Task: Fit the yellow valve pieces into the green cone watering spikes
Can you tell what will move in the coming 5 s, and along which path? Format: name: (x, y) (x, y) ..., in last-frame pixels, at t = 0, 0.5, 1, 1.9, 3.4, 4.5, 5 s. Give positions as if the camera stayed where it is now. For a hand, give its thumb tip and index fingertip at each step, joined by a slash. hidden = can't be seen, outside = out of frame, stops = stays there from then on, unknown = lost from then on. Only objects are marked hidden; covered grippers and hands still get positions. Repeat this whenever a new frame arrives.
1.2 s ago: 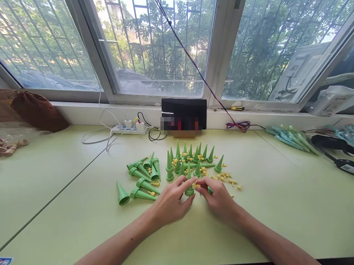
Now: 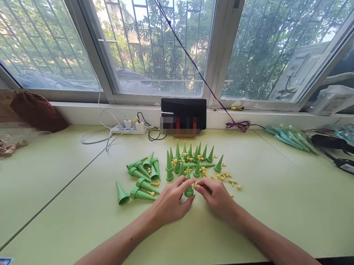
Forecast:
green cone watering spike: (189, 186) (189, 187) (189, 187) (190, 188) (190, 186) (195, 189) (194, 192)
yellow valve piece: (196, 186) (196, 187) (195, 187) (195, 187) hidden (200, 197) (200, 198)
left hand: (189, 196)/(197, 181) (189, 196)/(198, 183) (190, 196)/(197, 182) (192, 197)/(197, 184) (193, 195)/(197, 185) (190, 202)/(201, 195) (193, 197)/(194, 188)
right hand: (197, 186)/(196, 192) (197, 188)/(201, 195) (196, 186)/(200, 196) (197, 186)/(206, 198) (198, 186)/(207, 198) (199, 183)/(202, 190) (200, 184)/(203, 193)

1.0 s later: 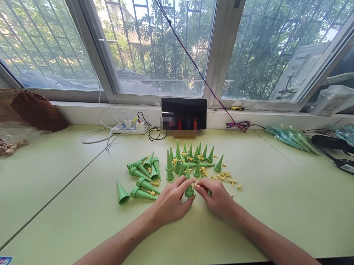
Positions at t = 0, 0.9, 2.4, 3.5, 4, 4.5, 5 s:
green cone watering spike: (189, 187) (190, 188) (190, 186) (195, 188) (194, 192) (191, 189) (191, 188)
yellow valve piece: (195, 186) (195, 187) hidden (200, 197) (200, 198) (196, 193) hidden
left hand: (190, 196)/(197, 182) (191, 197)/(197, 183) (192, 195)/(197, 185) (190, 202)/(201, 194) (193, 197)/(194, 188) stops
right hand: (196, 186)/(200, 196) (197, 186)/(206, 198) (198, 186)/(206, 198) (199, 183)/(202, 190) (200, 184)/(203, 192) (201, 183)/(198, 185) (196, 188)/(195, 186)

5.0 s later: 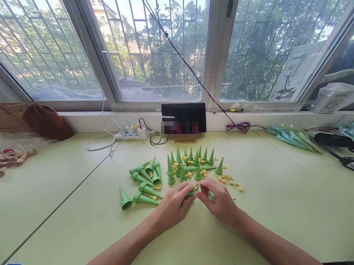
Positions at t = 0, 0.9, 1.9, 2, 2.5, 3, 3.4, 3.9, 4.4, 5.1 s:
green cone watering spike: (192, 192) (203, 158) (200, 165) (199, 166) (196, 165) (200, 162) (211, 164) (213, 173) (213, 172) (208, 166)
green cone watering spike: (199, 174) (199, 174) (199, 174) (199, 174) (195, 175) (196, 175) (202, 172) (209, 178) (209, 177) (204, 169)
left hand: (193, 195)/(196, 193) (197, 201)/(189, 212) stops
right hand: (198, 191)/(197, 190) (209, 145)/(211, 151) (200, 155)/(205, 162) (199, 155)/(205, 162) (195, 154)/(200, 162) (209, 160)/(210, 162) (212, 166)/(216, 160) (213, 173)/(214, 173) (223, 177)/(213, 176) (215, 170)/(207, 170)

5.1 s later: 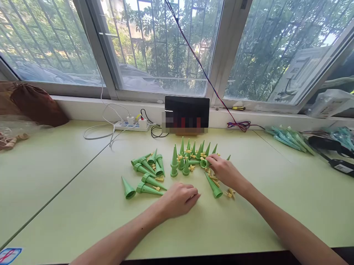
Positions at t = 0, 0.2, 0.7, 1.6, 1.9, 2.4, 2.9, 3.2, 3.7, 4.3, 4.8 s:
green cone watering spike: (215, 188) (215, 188) (215, 188) (215, 188) (215, 188) (215, 188) (215, 188) (215, 188) (215, 188) (213, 194) (211, 197)
green cone watering spike: (204, 163) (199, 164) (198, 169) (197, 172) stops
pile of yellow valve pieces: (220, 183) (220, 183) (220, 183) (220, 183) (220, 183) (218, 180) (228, 178) (222, 183) (219, 183) (211, 181) (209, 182)
left hand: (198, 194)/(189, 202) (198, 194)/(189, 203) (198, 194)/(190, 203) (198, 194)/(190, 203) (198, 194)/(190, 203) (198, 194)/(189, 203) (198, 194)/(190, 203) (198, 194)/(189, 203) (197, 194)/(190, 203) (200, 194)/(195, 201) (208, 207)/(201, 200)
right hand: (215, 165)/(207, 165) (208, 165)/(204, 167) (206, 169)/(203, 169) (215, 173)/(207, 174) (216, 175)/(208, 177) (217, 177)/(211, 180) (213, 187)/(205, 181) (226, 178)/(224, 171) (225, 186)/(221, 175) (212, 184)/(210, 172) (208, 183)/(204, 179)

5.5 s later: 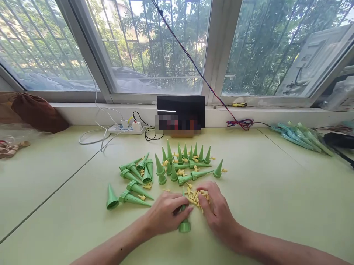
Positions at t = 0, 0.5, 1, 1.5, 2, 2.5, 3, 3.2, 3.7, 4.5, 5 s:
green cone watering spike: (185, 219) (178, 210) (173, 212) (169, 213) (165, 211) (163, 206) (170, 202) (170, 199) (170, 201) (166, 203) (167, 207)
pile of yellow valve pieces: (196, 197) (190, 210) stops
yellow valve piece: hidden hidden hidden hidden hidden hidden (193, 184) (193, 184) (189, 191) (187, 198) (188, 198)
left hand: (190, 205)/(186, 211) (181, 191)/(184, 192) (183, 191)/(187, 190) (184, 191)/(191, 189) (182, 189)/(189, 184) (178, 185)/(185, 176) (181, 189)/(186, 178) (178, 187)/(185, 175) (178, 185)/(186, 173) (184, 184)/(174, 191) (185, 184)/(180, 191)
right hand: (201, 194)/(196, 193) (205, 183)/(201, 185) (195, 198)/(186, 195) (196, 191)/(187, 191) (194, 191)/(190, 191) (195, 188)/(197, 195) (197, 185)/(196, 190) (198, 182)/(197, 185) (193, 191)/(192, 195) (191, 198)/(190, 202) (190, 199)/(189, 202)

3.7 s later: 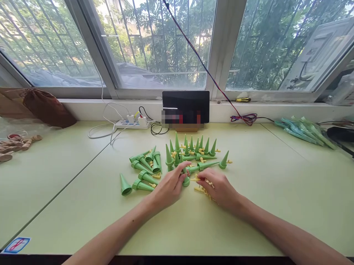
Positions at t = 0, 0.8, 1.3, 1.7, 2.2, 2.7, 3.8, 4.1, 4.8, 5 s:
left hand: (185, 174)/(191, 163) (190, 173)/(181, 180) (191, 173)/(187, 180) (192, 174)/(185, 182) (191, 176)/(188, 184) (191, 186)/(192, 187) (192, 186)/(192, 187) (192, 186)/(192, 187) (193, 187)/(192, 188) (192, 185)/(193, 185)
right hand: (200, 180)/(198, 183) (197, 186)/(196, 189) (197, 187)/(196, 190) (197, 186)/(196, 189) (198, 184)/(197, 189) (199, 181)/(197, 187) (199, 181)/(198, 188) (197, 182)/(198, 187) (197, 181)/(203, 193) (197, 179)/(202, 191)

